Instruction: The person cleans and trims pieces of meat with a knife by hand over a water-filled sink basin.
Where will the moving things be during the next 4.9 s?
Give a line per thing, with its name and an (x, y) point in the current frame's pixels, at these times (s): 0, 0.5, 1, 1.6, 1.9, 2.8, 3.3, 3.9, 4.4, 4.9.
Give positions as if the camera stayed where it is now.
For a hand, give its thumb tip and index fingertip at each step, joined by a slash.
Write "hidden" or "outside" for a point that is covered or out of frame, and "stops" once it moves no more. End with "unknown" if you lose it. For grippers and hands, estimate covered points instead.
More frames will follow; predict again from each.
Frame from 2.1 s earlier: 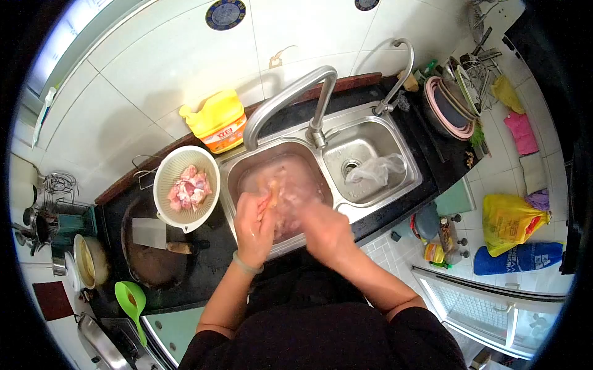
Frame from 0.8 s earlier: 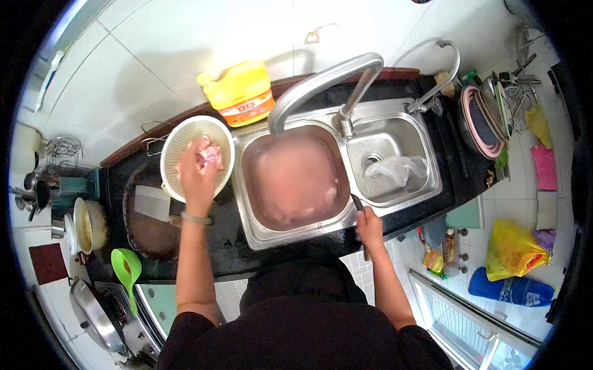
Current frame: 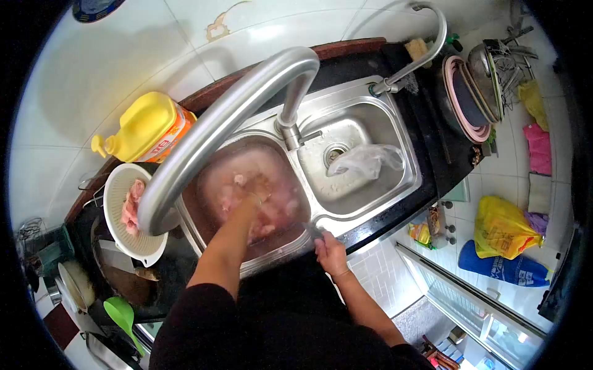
small knife with wooden handle: (315, 234) (317, 234) (286, 272) (274, 286) (261, 304) (261, 324) (247, 340) (253, 333) (263, 309) (251, 334)
raw chicken piece with skin: hidden (249, 254) (237, 296) (240, 306) (237, 300) (222, 308) (224, 313) (231, 325) (234, 345) (221, 344)
left hand: (264, 186)/(261, 180) (250, 261)/(248, 231) (235, 300)/(235, 283) (237, 307)/(244, 295) (238, 302)/(238, 290) (229, 306)/(217, 307) (238, 314)/(226, 313) (245, 325)/(236, 317) (231, 341)/(240, 333) (210, 334)/(228, 344)
right hand: (316, 241)/(319, 235) (318, 239)/(319, 237) (288, 285)/(283, 274) (285, 294)/(271, 294) (274, 311)/(265, 312) (274, 325)/(259, 327) (270, 340)/(270, 344) (275, 332)/(271, 336) (285, 316)/(279, 318) (271, 333)/(269, 336)

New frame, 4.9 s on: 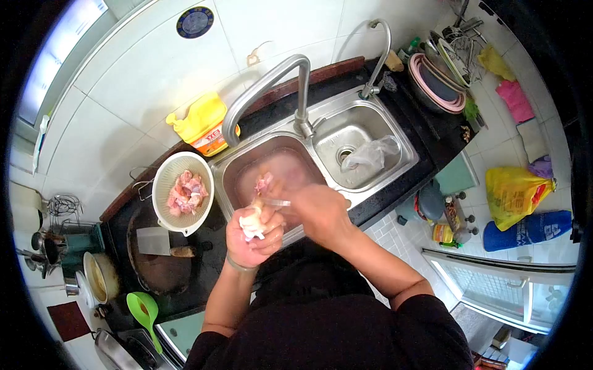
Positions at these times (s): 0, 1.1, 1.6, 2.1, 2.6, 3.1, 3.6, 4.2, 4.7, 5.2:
small knife with wooden handle: (281, 203) (279, 210) (287, 194) (287, 196) (308, 158) (320, 131) (245, 162) (238, 166) (243, 162) (305, 134)
raw chicken piece with skin: (254, 221) (271, 224) (268, 215) (270, 205) (258, 199) (238, 153) (230, 162) (226, 165) (233, 163) (234, 162)
steel faucet lever: (319, 122) (319, 122) (319, 122) (319, 122) (319, 122) (316, 122) (309, 115) stops
left hand: (248, 207)/(260, 221) (267, 210)/(272, 201) (267, 207)/(270, 191) (271, 202)/(270, 195) (264, 196)/(256, 194) (246, 150)/(241, 146) (234, 159)/(229, 155) (227, 165)/(223, 161) (236, 164)/(230, 159) (237, 161)/(230, 156)
right hand: (296, 208)/(294, 198) (302, 209)/(299, 200) (304, 203)/(301, 192) (298, 205)/(293, 193) (315, 168)/(314, 166) (321, 118)/(316, 120) (256, 169)/(255, 164) (252, 171)/(251, 167) (255, 170)/(257, 162) (299, 139)/(301, 138)

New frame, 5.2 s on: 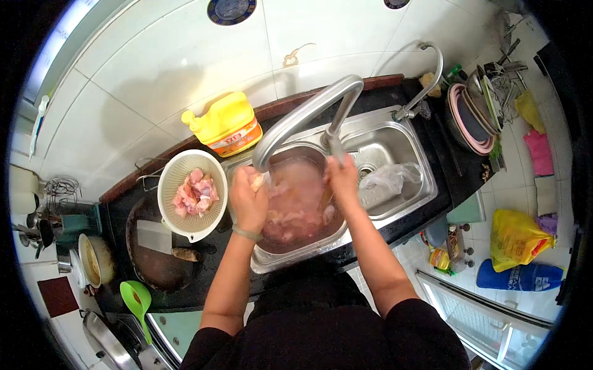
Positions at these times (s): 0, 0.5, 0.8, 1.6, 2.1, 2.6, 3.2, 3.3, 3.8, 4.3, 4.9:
small knife with wooden handle: (335, 155) (350, 162) (313, 193) (305, 245) (315, 234) (299, 254) (309, 240) (316, 236) (300, 241) (333, 222) (332, 222)
raw chicken piece with skin: (257, 181) (276, 189) (292, 202) (296, 256) (282, 244) (277, 241) (275, 240) (275, 241) (288, 249) (293, 246) (297, 249)
left hand: (261, 180)/(253, 174) (284, 200)/(274, 183) (296, 216)/(281, 188) (296, 244)/(308, 234) (268, 238)/(279, 230) (261, 232)/(271, 231) (255, 226)/(270, 227) (254, 226)/(268, 227) (280, 235)/(289, 234) (283, 237)/(287, 237) (289, 243)/(286, 238)
right hand: (328, 160)/(330, 159) (349, 146)/(351, 147) (301, 201)/(301, 188) (305, 259)/(301, 237) (312, 246)/(312, 232) (314, 259)/(314, 256) (313, 261)/(312, 248) (320, 250)/(320, 244) (304, 253)/(308, 240) (326, 229)/(324, 226) (323, 230)/(328, 221)

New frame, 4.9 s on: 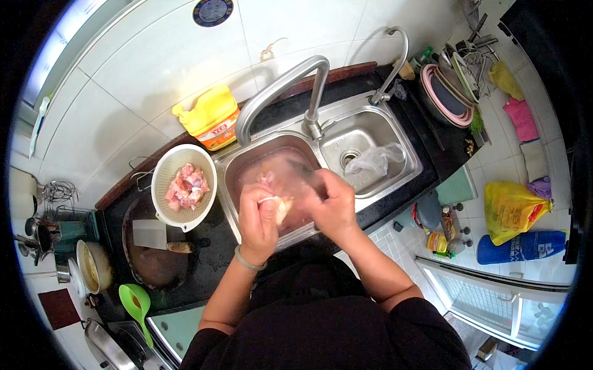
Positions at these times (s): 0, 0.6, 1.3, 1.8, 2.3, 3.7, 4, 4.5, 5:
small knife with wooden handle: (309, 179) (301, 188) (318, 186) (304, 183) (288, 199) (295, 197) (295, 195) (297, 202) (314, 193)
raw chicken piece with skin: (279, 206) (290, 198) (286, 200) (282, 195) (274, 192) (273, 193) (272, 192) (273, 196) (298, 211)
left hand: (271, 200)/(268, 197) (278, 194)/(290, 187) (286, 202)/(289, 189) (286, 199)/(287, 183) (277, 198)/(270, 181) (276, 196)/(275, 188) (274, 195)/(275, 187) (275, 199)/(277, 190) (294, 201)/(308, 215)
right hand: (302, 187)/(305, 178) (295, 206)/(294, 184) (319, 198)/(315, 184) (312, 207)/(310, 200) (303, 212)/(302, 208) (303, 210)/(304, 202) (300, 213)/(298, 200) (303, 209)/(305, 208) (305, 213)/(297, 195)

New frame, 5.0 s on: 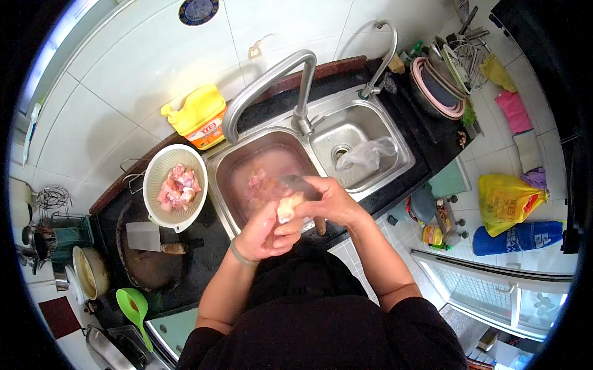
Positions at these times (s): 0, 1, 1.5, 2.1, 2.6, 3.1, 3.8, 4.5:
small knife with wooden handle: (304, 189) (297, 183) (289, 199) (298, 188) (282, 205) (300, 172) (304, 171) (294, 185)
raw chicken piece with skin: (288, 207) (266, 200) (257, 198) (260, 198) (262, 196) (259, 199) (278, 202) (268, 200)
left hand: (284, 197)/(298, 210) (254, 186)/(264, 179) (248, 194)/(252, 192) (244, 184)/(255, 188) (245, 181)/(256, 188) (257, 186)/(267, 191) (265, 188)/(286, 198) (249, 184)/(274, 195)
right hand: (295, 209)/(286, 191) (305, 201)/(303, 198) (301, 208)/(295, 207) (312, 205)/(303, 188) (295, 212)/(290, 200) (307, 185)/(309, 182) (303, 180)/(300, 180) (302, 200)/(299, 187)

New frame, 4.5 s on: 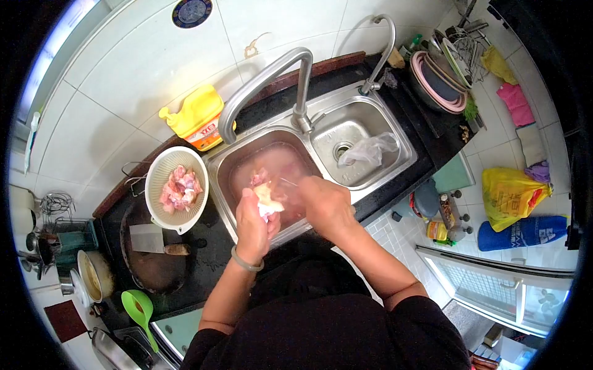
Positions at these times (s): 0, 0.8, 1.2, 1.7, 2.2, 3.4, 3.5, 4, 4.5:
small knife with wooden handle: (293, 185) (334, 140) (326, 128) (336, 144) (256, 169) (324, 136) (302, 149) (271, 175) (326, 147)
raw chicken piece with skin: (267, 201) (251, 185) (243, 158) (252, 146) (218, 186) (238, 190) (239, 189) (246, 190) (244, 187)
left hand: (247, 185)/(273, 195) (233, 174)/(255, 170) (231, 148)/(238, 140) (248, 125)/(253, 131) (181, 171)/(221, 171) (231, 182)/(243, 177) (230, 181)/(244, 175) (241, 187)/(244, 178) (241, 189)/(243, 175)
right hand: (301, 199)/(297, 186) (328, 128)/(330, 126) (324, 118)/(320, 117) (337, 133)/(332, 129) (233, 151)/(234, 155) (322, 124)/(319, 126) (300, 149)/(298, 148) (281, 188)/(279, 182) (330, 127)/(330, 130)

